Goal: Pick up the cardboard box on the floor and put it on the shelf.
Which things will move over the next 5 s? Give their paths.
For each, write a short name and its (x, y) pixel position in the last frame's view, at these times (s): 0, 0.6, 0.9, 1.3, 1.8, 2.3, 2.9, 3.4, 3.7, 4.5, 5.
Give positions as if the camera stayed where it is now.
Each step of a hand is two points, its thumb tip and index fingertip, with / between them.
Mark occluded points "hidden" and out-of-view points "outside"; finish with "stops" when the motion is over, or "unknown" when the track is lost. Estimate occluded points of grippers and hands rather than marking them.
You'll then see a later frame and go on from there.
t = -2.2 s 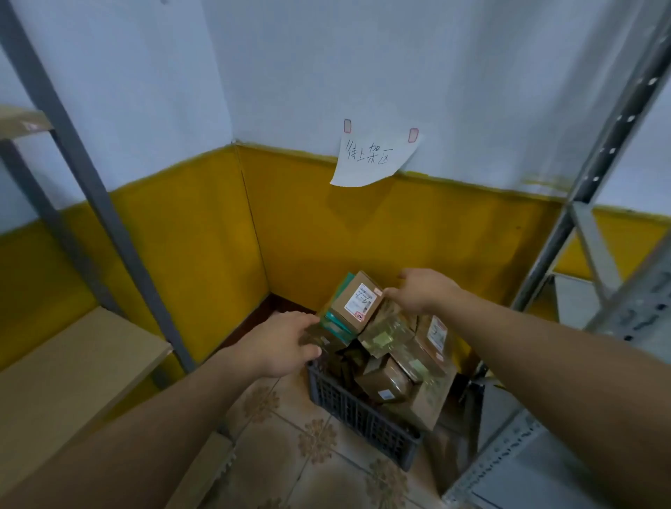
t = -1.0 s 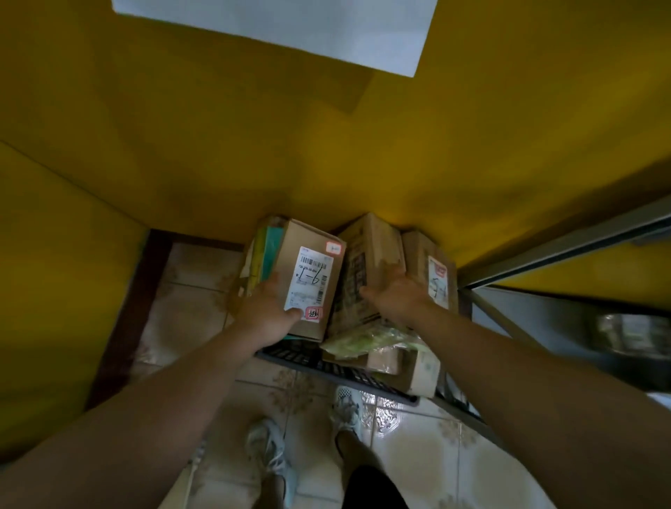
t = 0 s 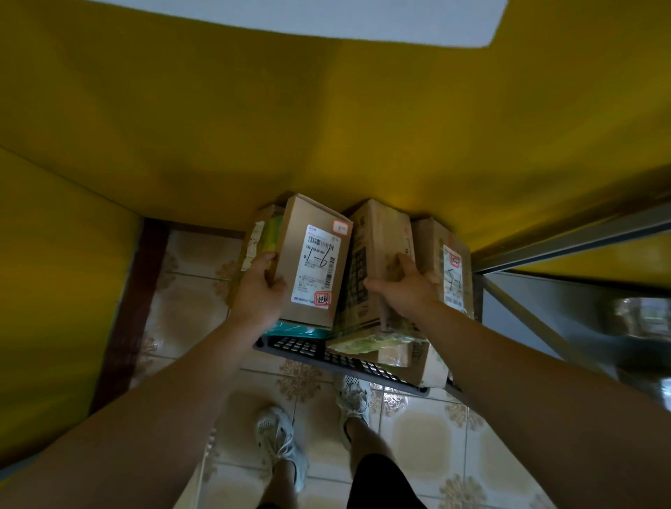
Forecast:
flat brown cardboard box with white label: (313, 264) (292, 253) (320, 246) (368, 264) (379, 274) (370, 274) (361, 261) (346, 348) (437, 467) hidden hidden
teal box with airplane print: (275, 247) (275, 247) (275, 247) (297, 269) (299, 269) (296, 270) (269, 243) (241, 227) (238, 232) outside hidden
left hand: (283, 277)/(283, 254) (257, 274)/(247, 251) (281, 267)/(276, 244) (285, 277)/(272, 259) (292, 308)/(277, 277) (293, 311)/(264, 269) (236, 297)/(219, 273) (113, 404)/(71, 325) outside unknown
right hand: (366, 279)/(399, 253) (330, 248)/(363, 219) (333, 239)/(367, 210) (381, 257)/(418, 229) (388, 267)/(414, 242) (379, 264)/(407, 235) (373, 254)/(406, 212) (369, 388)/(458, 309) outside unknown

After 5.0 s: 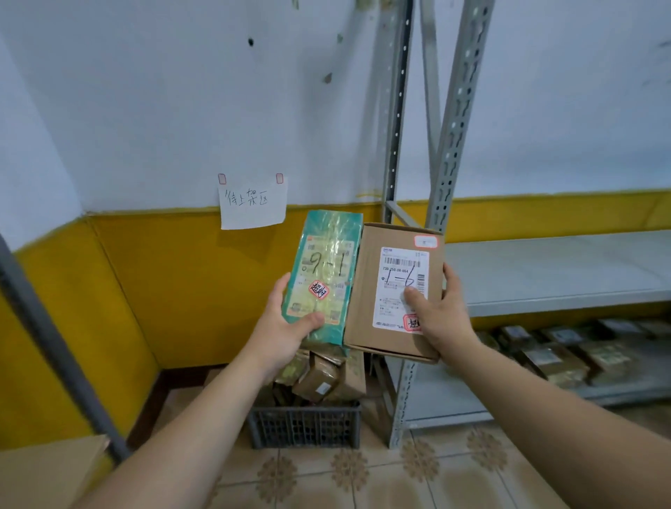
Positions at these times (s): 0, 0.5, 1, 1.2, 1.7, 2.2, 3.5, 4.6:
flat brown cardboard box with white label: (394, 291) outside outside outside outside outside (510, 367) (502, 371)
teal box with airplane print: (324, 276) (623, 318) outside outside (654, 350) (616, 368) (466, 367) (448, 358)
left hand: (322, 317)/(293, 269) (604, 365)/(563, 296) outside outside (656, 360)/(619, 329) (627, 376)/(584, 351) (469, 372)/(459, 360) (442, 366)/(440, 348)
right hand: (406, 289)/(440, 261) outside outside outside outside outside (515, 365)/(520, 351) (493, 370)/(493, 357)

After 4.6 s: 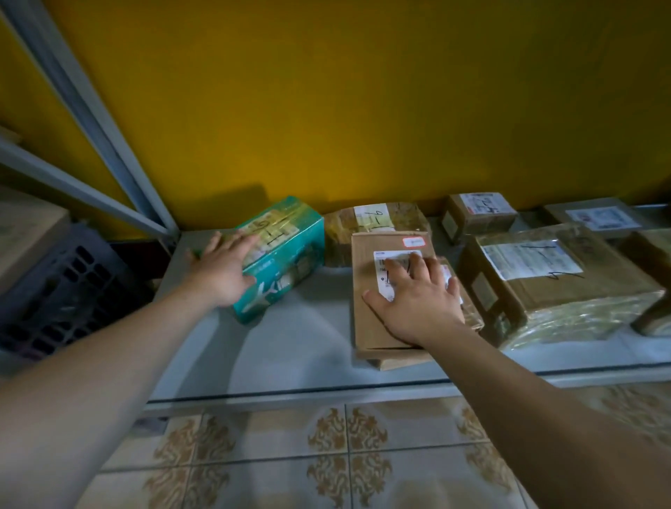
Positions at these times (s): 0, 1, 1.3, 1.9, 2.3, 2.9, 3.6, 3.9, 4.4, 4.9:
flat brown cardboard box with white label: (396, 292) (396, 291) (397, 291) (397, 291) (318, 295) (271, 333) (257, 328) (253, 329) stops
teal box with airplane print: (273, 255) (249, 226) stops
small tape-wrapped parcel with white label: (461, 310) (461, 310) (461, 310) (461, 310) (461, 310) (408, 325) (408, 319) (411, 318) (414, 316) (399, 316)
left hand: (252, 272)/(257, 230) (251, 227)/(241, 192) (261, 232)/(241, 197) (376, 281)/(350, 258) (297, 293)/(287, 255) (276, 318)/(256, 286) (281, 362)/(280, 309) (276, 359)/(271, 310) (274, 362)/(269, 309) (271, 368)/(268, 311)
right hand: (366, 287)/(388, 253) (366, 284)/(388, 252) (367, 284)/(388, 250) (400, 275)/(412, 245) (368, 279)/(380, 262) (360, 308)/(374, 270) (367, 301)/(375, 262) (366, 302)/(375, 263) (362, 300)/(376, 262) (338, 300)/(361, 263)

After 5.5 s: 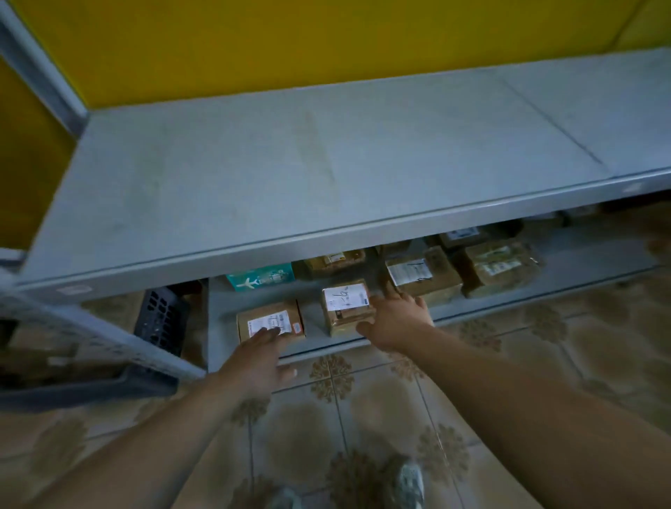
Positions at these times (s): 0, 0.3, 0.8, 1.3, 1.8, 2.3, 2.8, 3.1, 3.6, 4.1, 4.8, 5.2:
narrow cardboard box with black SukGarden print: hidden outside outside outside outside outside outside (37, 310) (12, 318) (13, 317) outside outside
large taped cardboard box marked 5-1: hidden (56, 292) (56, 292) (56, 292) (56, 292) (56, 292) (56, 268) (101, 278) (112, 281) (115, 281) (77, 287) outside
left hand: (297, 366)/(295, 327) (280, 410)/(269, 338) unknown
right hand: (358, 319)/(369, 296) (367, 344)/(382, 299) unknown

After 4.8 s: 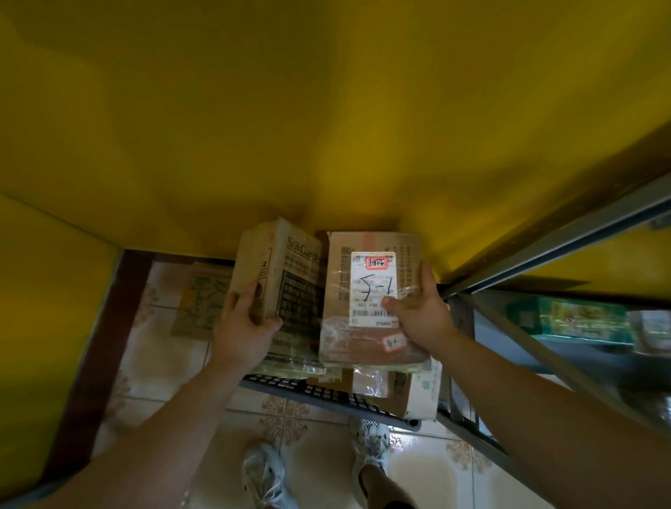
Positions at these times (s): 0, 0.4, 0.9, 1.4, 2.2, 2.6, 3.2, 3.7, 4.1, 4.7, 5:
narrow cardboard box with black SukGarden print: (279, 297) (246, 273) (192, 273) outside hidden hidden outside outside outside outside outside
large taped cardboard box marked 5-1: (374, 300) (370, 283) (440, 372) outside hidden hidden hidden hidden outside outside outside
left hand: (279, 312)/(253, 278) (210, 319)/(179, 264) outside unknown
right hand: (384, 301)/(418, 259) (394, 295)/(453, 230) unknown

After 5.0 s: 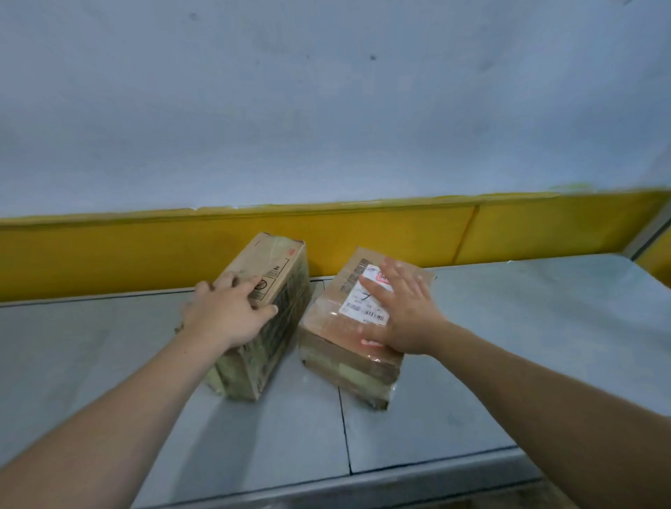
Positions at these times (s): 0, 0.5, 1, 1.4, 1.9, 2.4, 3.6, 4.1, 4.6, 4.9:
narrow cardboard box with black SukGarden print: (255, 313) (253, 313) (252, 311) (255, 308) (247, 309) (225, 322) (234, 333) (236, 335) (232, 343) (242, 354)
large taped cardboard box marked 5-1: (364, 323) (396, 300) (403, 286) stops
left hand: (275, 301)/(256, 270) (273, 300)/(248, 274) (274, 300)/(249, 274) (278, 299)/(251, 276) (229, 308)/(215, 289) (195, 323)/(198, 311) (188, 364)/(181, 321) (179, 342)/(149, 313) (197, 371)/(180, 346) (206, 403)/(198, 367)
right hand: (354, 325)/(362, 274) (356, 302)/(366, 270) (349, 282)/(369, 259) (351, 277)/(367, 254) (273, 294)/(284, 262) (231, 300)/(269, 272) (252, 287)/(287, 263) (278, 295)/(299, 264) (254, 332)/(282, 297) (261, 354)/(288, 301)

